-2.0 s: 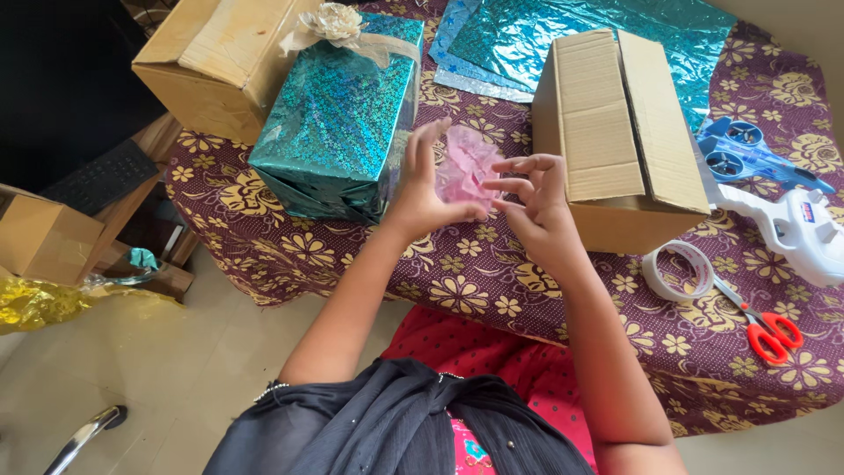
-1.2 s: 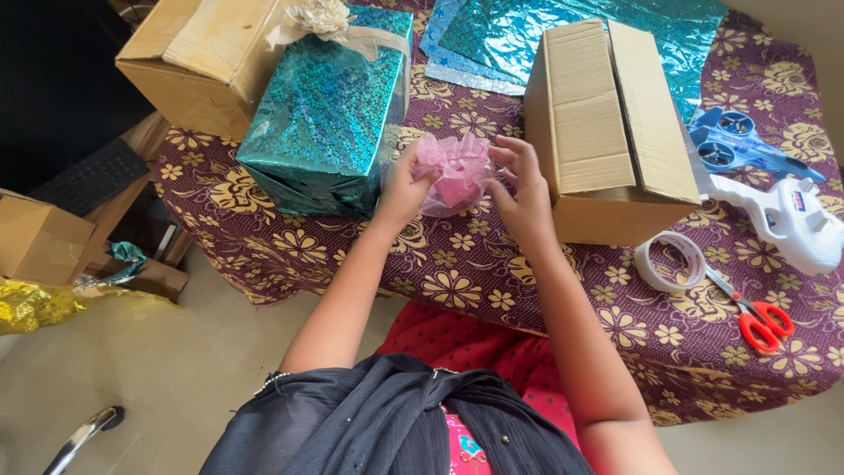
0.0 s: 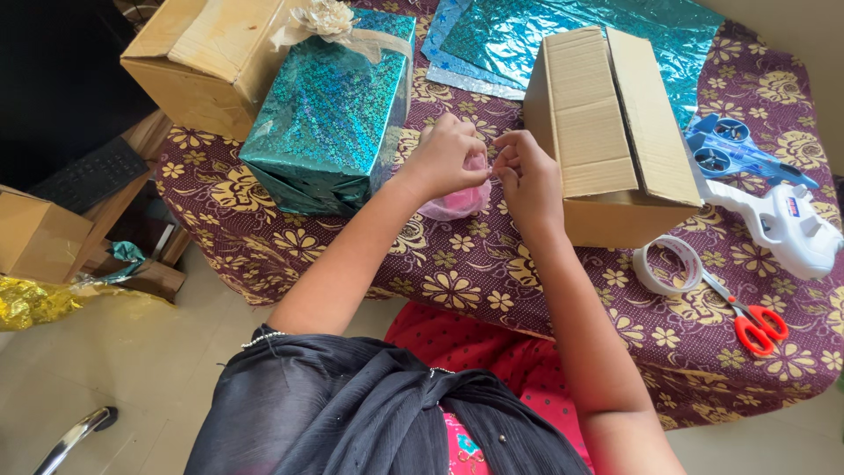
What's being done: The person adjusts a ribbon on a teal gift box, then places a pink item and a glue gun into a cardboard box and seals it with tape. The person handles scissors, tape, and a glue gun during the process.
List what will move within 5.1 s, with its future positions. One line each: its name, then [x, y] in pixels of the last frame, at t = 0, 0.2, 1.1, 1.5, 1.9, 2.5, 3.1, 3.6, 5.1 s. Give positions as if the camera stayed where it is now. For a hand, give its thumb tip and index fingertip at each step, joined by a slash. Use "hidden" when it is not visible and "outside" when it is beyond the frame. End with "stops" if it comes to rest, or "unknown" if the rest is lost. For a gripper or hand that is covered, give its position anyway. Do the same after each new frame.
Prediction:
pink mesh drawstring pouch: [458, 198] [458, 196] [496, 187] [510, 174] [515, 174] [508, 176] [500, 180] [500, 181] [581, 240]
left hand: [487, 175]/[478, 161] [479, 178]/[469, 166] [513, 189]/[505, 128] [529, 186]/[480, 112] [535, 177]/[501, 105] [530, 164]/[496, 105] [513, 163]/[483, 114] [517, 167]/[489, 111] [615, 190]/[601, 135]
right hand: [503, 169]/[502, 144] [511, 164]/[510, 142] [548, 150]/[544, 127] [554, 149]/[551, 125] [553, 149]/[551, 127] [563, 150]/[560, 130] [597, 148]/[604, 124] [586, 149]/[587, 133] [600, 231]/[595, 219]

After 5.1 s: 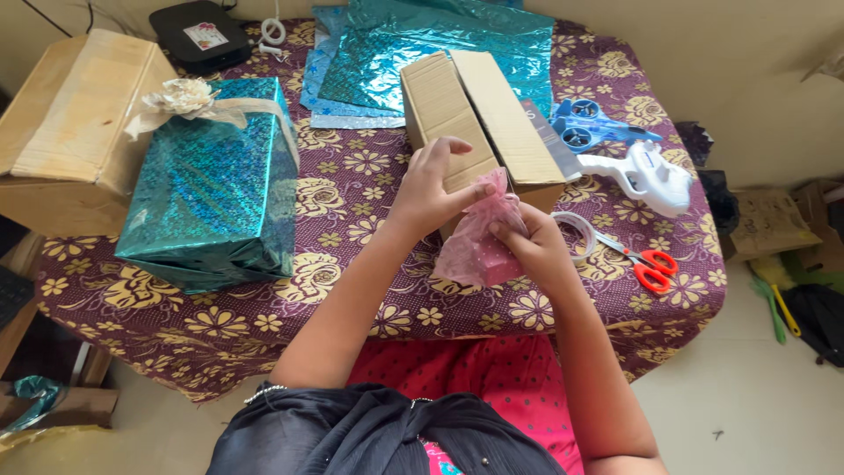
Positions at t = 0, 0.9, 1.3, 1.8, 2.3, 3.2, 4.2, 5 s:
pink mesh drawstring pouch: [480, 240] [486, 236] [434, 358] [420, 402] [485, 167] [549, 269] [552, 248] [419, 176]
brown cardboard box with loose flaps: [477, 132] [461, 137] [423, 176] [416, 190] [398, 190] [434, 183] [420, 193] [386, 195]
left hand: [491, 188]/[465, 145] [402, 160]/[401, 136] [343, 182]/[341, 162] [334, 184]/[325, 173] [385, 200]/[344, 164] [427, 192]/[394, 165] [367, 227]/[331, 162] [392, 245]/[325, 153]
right hand: [493, 227]/[487, 218] [500, 214]/[501, 162] [437, 324]/[433, 228] [428, 369]/[414, 267] [489, 147]/[471, 124] [566, 248]/[547, 241] [559, 222]/[544, 216] [408, 151]/[393, 147]

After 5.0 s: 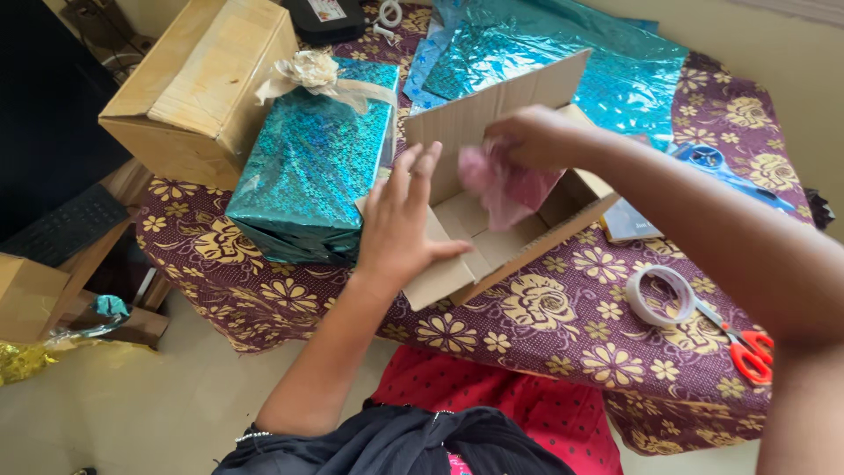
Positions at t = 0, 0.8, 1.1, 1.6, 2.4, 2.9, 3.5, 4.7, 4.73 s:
pink mesh drawstring pouch: [509, 182] [477, 219] [494, 221] stops
brown cardboard box with loose flaps: [491, 205] [494, 180] [508, 182] [549, 217] [562, 223] [555, 215] [548, 203] [535, 194] [534, 193]
white plastic gun: [779, 241] [779, 241] [779, 241] [779, 241] [779, 241] [779, 241] [779, 241] [752, 235] [755, 233]
left hand: [472, 252]/[432, 143] [473, 251]/[441, 147] [465, 234]/[443, 161] [439, 206]/[446, 186] [466, 228]/[463, 154] [450, 174]/[453, 156] [492, 220]/[472, 142] [496, 258]/[487, 162] [495, 258]/[487, 163]
right hand: [505, 153]/[489, 144] [461, 213]/[444, 202] [574, 217]/[532, 164] [603, 261]/[594, 251] [600, 281]/[595, 280] [585, 302]/[593, 301] [589, 297]/[594, 296] [744, 275]/[785, 232] [746, 275]/[784, 232]

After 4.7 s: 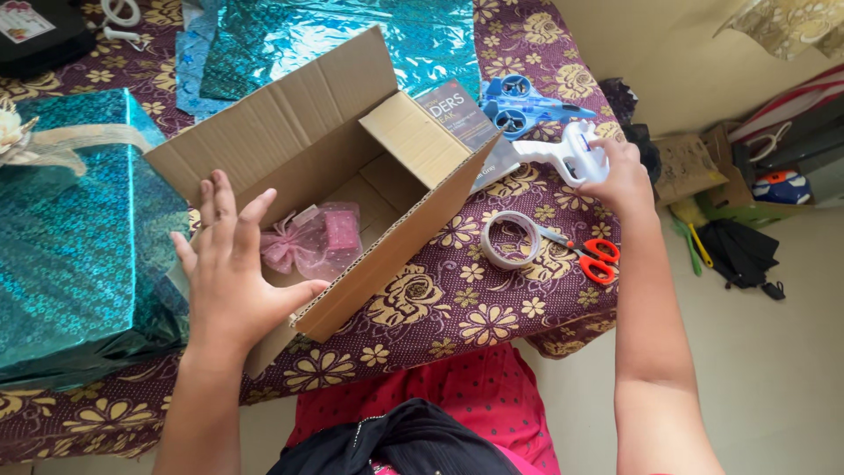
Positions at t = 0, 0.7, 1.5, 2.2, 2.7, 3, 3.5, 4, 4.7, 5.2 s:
brown cardboard box with loose flaps: [340, 205] [339, 204] [333, 200] [326, 194] [328, 195] [342, 194] [330, 200] [324, 216] [356, 227] [362, 214]
white plastic gun: [574, 154] [615, 129] [335, 198] [327, 211] [308, 213] [343, 226] stops
left hand: [327, 290]/[268, 192] [322, 285]/[270, 191] [343, 300]/[258, 197] [348, 303]/[234, 176] [347, 301]/[251, 189] [348, 301]/[254, 188] [332, 287]/[275, 200] [207, 322]/[116, 321] [209, 275]/[176, 248] [244, 262]/[224, 232]
right hand: [578, 195]/[595, 146] [611, 171]/[641, 124] [407, 189]/[393, 164] [398, 223]/[410, 171] [403, 235]/[383, 162] [442, 193]/[428, 136] [404, 171]/[394, 150] [461, 202]/[470, 198] [450, 299]/[448, 298] [500, 177]/[503, 122]

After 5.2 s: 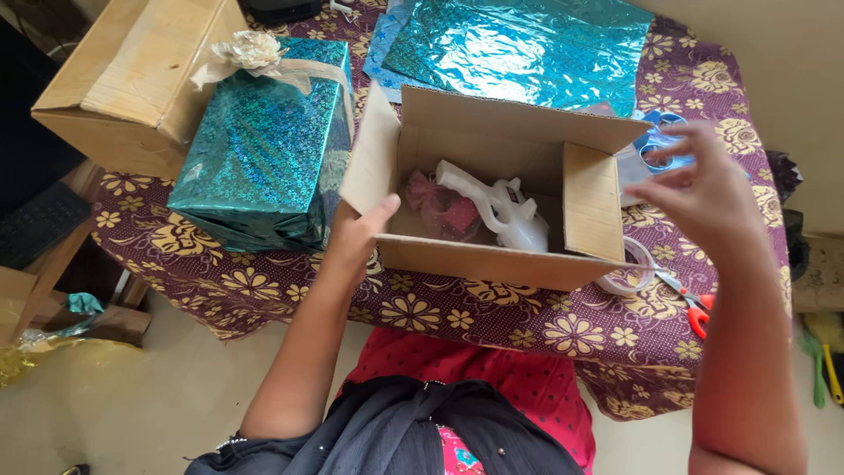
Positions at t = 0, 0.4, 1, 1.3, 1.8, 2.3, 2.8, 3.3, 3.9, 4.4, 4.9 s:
brown cardboard box with loose flaps: [491, 191] [493, 161] [493, 164] [499, 163] [495, 170] [491, 178] [493, 183] [483, 175] stops
roll of clear tape: [629, 268] [629, 268] [629, 268] [629, 268] [629, 268] [629, 268] [629, 268] [629, 268] [608, 259] [624, 268] [615, 285]
left hand: [388, 198]/[378, 172] [364, 148]/[368, 141] [381, 172]/[372, 121] [369, 159]/[426, 163] [364, 169]/[419, 152] [418, 179]/[383, 114] [424, 176]/[447, 145] [463, 183]/[454, 139] [464, 183]/[457, 141] [523, 237]/[531, 213] [612, 335]/[611, 252]
right hand: [631, 192]/[651, 145] [610, 121]/[614, 110] [596, 114]/[605, 116] [595, 115]/[604, 115] [676, 190]/[605, 118] [571, 176]/[631, 114] [550, 216]/[561, 172] [521, 211]/[548, 167] [609, 286]/[624, 269] [625, 300]/[626, 294] [611, 326]/[617, 318]

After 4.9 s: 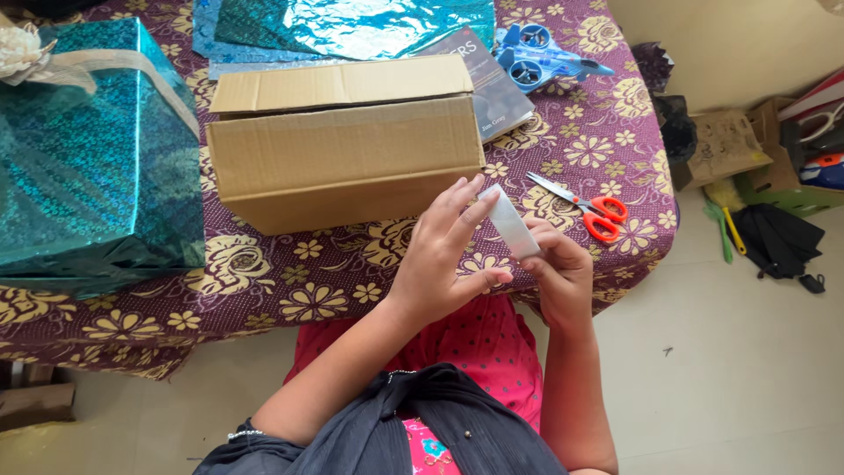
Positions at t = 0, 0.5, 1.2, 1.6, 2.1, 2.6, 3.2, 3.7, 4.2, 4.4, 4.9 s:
roll of clear tape: [509, 222] [487, 227] [457, 242] [425, 246] [418, 245] [418, 248] [420, 246] stops
left hand: [511, 274]/[491, 190] [492, 281]/[471, 201] [473, 275]/[441, 201] [448, 275]/[425, 205] [443, 271]/[423, 208] [441, 268]/[426, 214] [440, 267]/[424, 211] stops
right hand: [520, 262]/[523, 253] [501, 263]/[504, 250] [478, 278]/[480, 268] [456, 273]/[456, 228] [447, 259]/[447, 236] [449, 247]/[450, 238] [446, 249]/[451, 236] [447, 238]/[455, 228] [450, 238]/[453, 230] [451, 234]/[451, 224] [455, 237]/[457, 228]

